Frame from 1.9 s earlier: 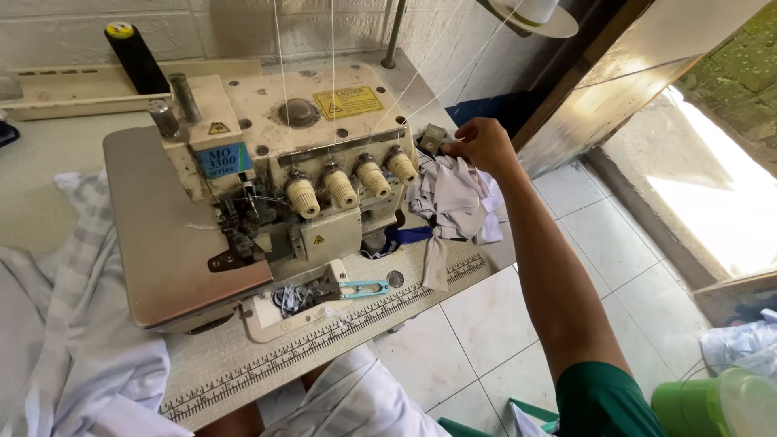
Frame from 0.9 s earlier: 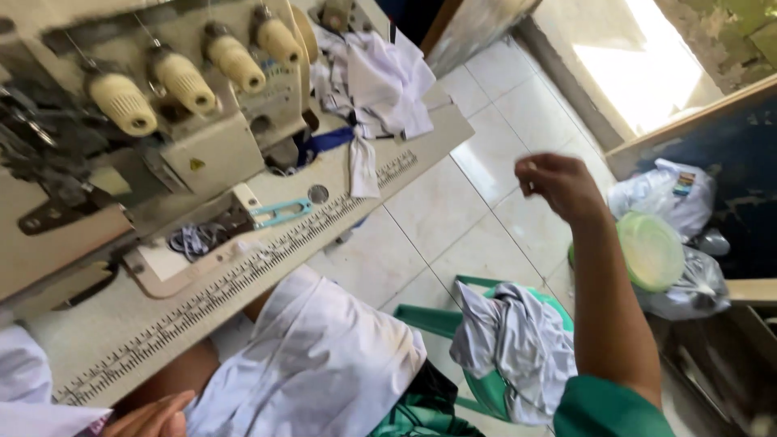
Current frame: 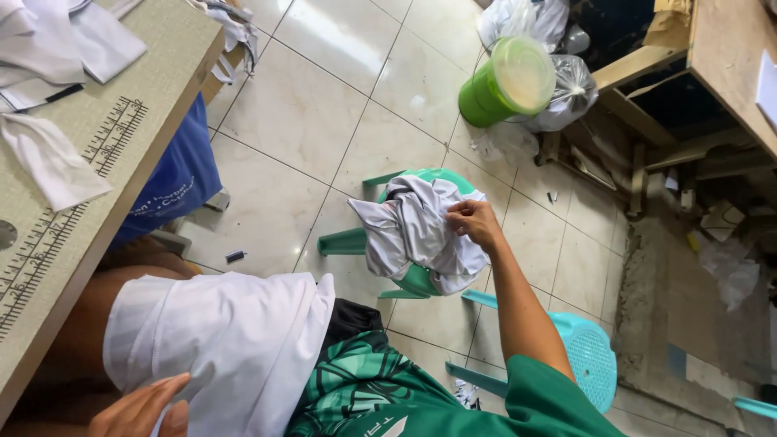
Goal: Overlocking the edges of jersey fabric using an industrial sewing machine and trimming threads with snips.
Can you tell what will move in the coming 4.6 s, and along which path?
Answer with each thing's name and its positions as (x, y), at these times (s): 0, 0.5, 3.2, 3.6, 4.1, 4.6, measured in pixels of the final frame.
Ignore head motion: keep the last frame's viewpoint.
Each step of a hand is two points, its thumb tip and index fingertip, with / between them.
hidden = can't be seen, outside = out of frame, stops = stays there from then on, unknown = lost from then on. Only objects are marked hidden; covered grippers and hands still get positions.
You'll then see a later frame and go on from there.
left hand: (182, 401)/(189, 376) (160, 412)/(173, 392) outside outside outside unknown
right hand: (445, 216)/(448, 214) (440, 213)/(438, 210) outside outside outside unknown

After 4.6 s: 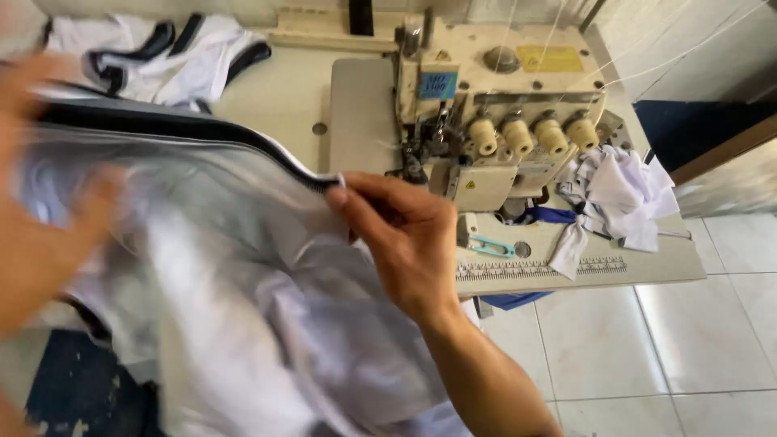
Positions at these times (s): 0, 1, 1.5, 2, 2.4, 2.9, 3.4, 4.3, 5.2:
white and gray jersey with red logo: (243, 285) (296, 174) (311, 161) (322, 160) (324, 215) (248, 201) (307, 226) (287, 225) (308, 237)
left hand: (114, 172)/(80, 65) (416, 164)/(413, 160) (420, 150)/(417, 146) (423, 142)/(423, 141) (331, 243)/(307, 192) (353, 193)/(345, 184) (421, 207)/(420, 201) (405, 180)/(413, 158) (393, 120)/(394, 100)
right hand: (338, 197)/(333, 180) (435, 176)/(444, 196) (438, 166)/(456, 202) (449, 157)/(455, 200) (435, 252)/(446, 271) (387, 279)/(419, 301) (428, 299)/(431, 320) (424, 275)/(419, 290) (421, 196)/(410, 224)

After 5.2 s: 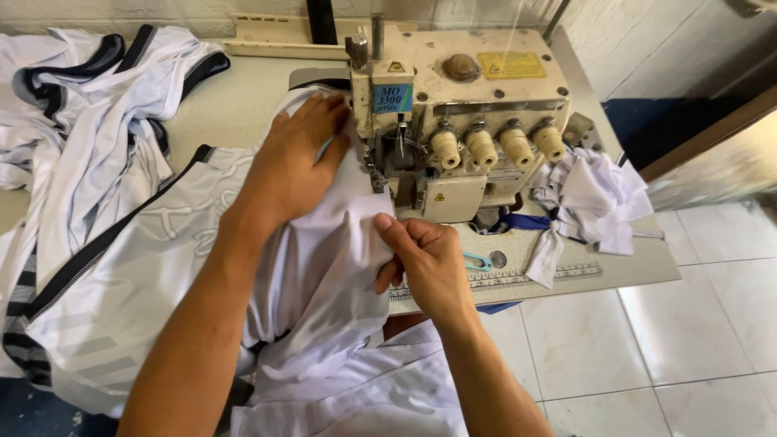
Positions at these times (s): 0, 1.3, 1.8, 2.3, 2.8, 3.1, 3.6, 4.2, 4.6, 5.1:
white and gray jersey with red logo: (255, 273) (109, 321) (146, 296) (219, 248) (202, 224) (215, 262) (229, 261) (212, 253) (266, 268) (235, 279)
turquoise thread snips: (476, 261) (321, 218) (433, 243) (455, 257) (472, 268) stops
left hand: (350, 137)/(352, 114) (239, 201)/(249, 211) (307, 255)/(306, 243) (244, 300)/(251, 272) (107, 293)/(24, 183) (346, 229)/(345, 190) (352, 216)/(353, 190) (348, 173)/(335, 119) (337, 125)/(332, 93) outside/(331, 390)
right hand: (381, 220)/(373, 249) (283, 234)/(297, 206) (391, 253)/(412, 223) (422, 262)/(423, 248) (341, 303)/(351, 314) (367, 330)/(370, 341) (385, 332)/(383, 344) (376, 282)/(373, 283) (364, 255)/(364, 254) (358, 434)/outside

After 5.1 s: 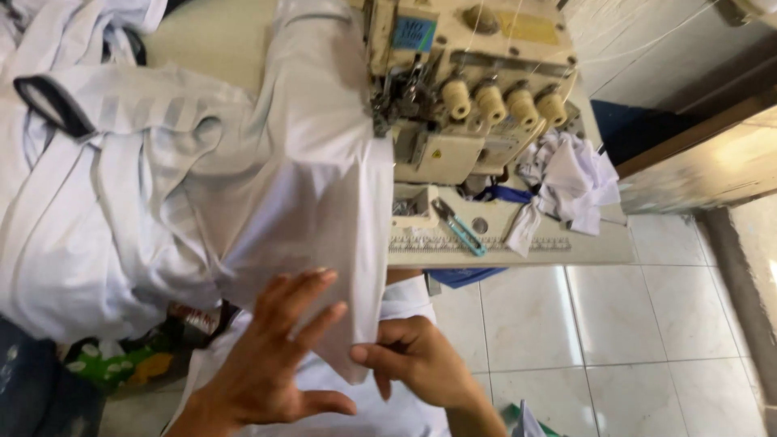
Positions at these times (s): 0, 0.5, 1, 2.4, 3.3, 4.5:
white and gray jersey with red logo: (243, 194) (213, 232) (263, 201) (240, 212) (267, 197) (235, 154)
left hand: (355, 393)/(339, 305) (370, 397)/(373, 396) (381, 358)/(381, 358) (378, 371)/(382, 372) (160, 253)/(174, 224) (369, 166)/(382, 156)
right hand: (353, 354)/(369, 375) (397, 370)/(432, 411) (437, 360)/(427, 347) (402, 424)/(405, 412) (388, 380)/(382, 378) (387, 221)/(380, 215)

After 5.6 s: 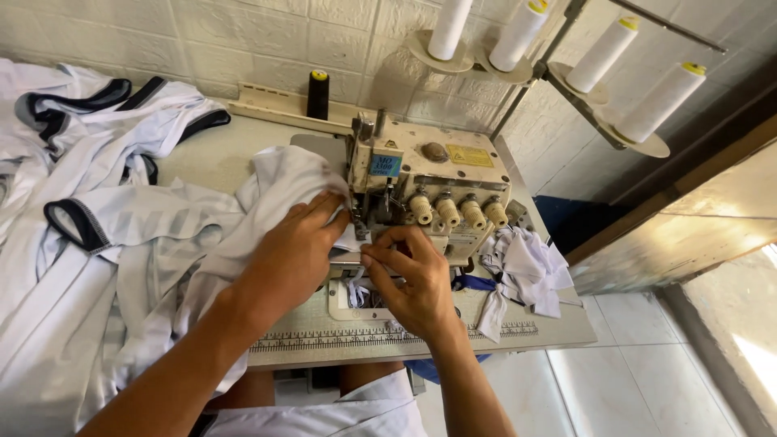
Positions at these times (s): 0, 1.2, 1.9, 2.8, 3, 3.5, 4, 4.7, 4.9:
white and gray jersey with red logo: (212, 249) (188, 314) (170, 291) (307, 385) outside outside outside outside outside
turquoise thread snips: hidden (370, 264) (432, 298) (439, 308) stops
white jersey with black trim: (109, 146) (109, 146) (109, 146) (109, 146) (109, 146) (109, 146) (109, 146) (108, 259) (106, 267)
left hand: (317, 240)/(350, 211) (245, 210)/(253, 222) (196, 258)/(199, 278) (199, 347)/(190, 321) outside outside/(227, 427) outside (106, 176)/(104, 168) (132, 172)/(103, 168)
right hand: (363, 255)/(364, 250) (363, 276)/(367, 254) (418, 308)/(429, 287) (491, 340)/(476, 327) outside/(538, 434) (386, 335)/(394, 334) (348, 297)/(349, 297) (355, 301)/(358, 299) (355, 299)/(359, 298)

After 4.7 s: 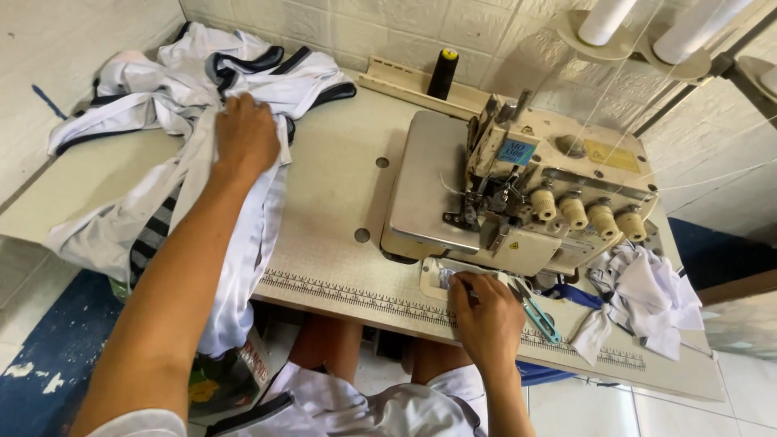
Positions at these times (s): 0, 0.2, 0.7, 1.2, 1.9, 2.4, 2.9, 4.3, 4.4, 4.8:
white jersey with black trim: (249, 200) (250, 205) (261, 203) (252, 196) (340, 260) (328, 257) hidden outside (596, 417) outside
left hand: (267, 130)/(265, 124) (284, 130)/(264, 124) (273, 125)/(252, 132) (247, 102)/(217, 88) (394, 237)/(367, 249) (329, 214)/(307, 223) (497, 125)/(519, 182) (367, 362)/(382, 337) (298, 345)/(320, 327) (397, 372)/(427, 308)
right hand: (456, 282)/(458, 280) (456, 280)/(459, 280) (461, 284)/(463, 283) (462, 286)/(464, 284) (462, 288)/(464, 286) (464, 288)/(464, 286) (383, 332)/(396, 280) (615, 329)/(596, 309) (658, 338)/(647, 317) (469, 365)/(473, 350)

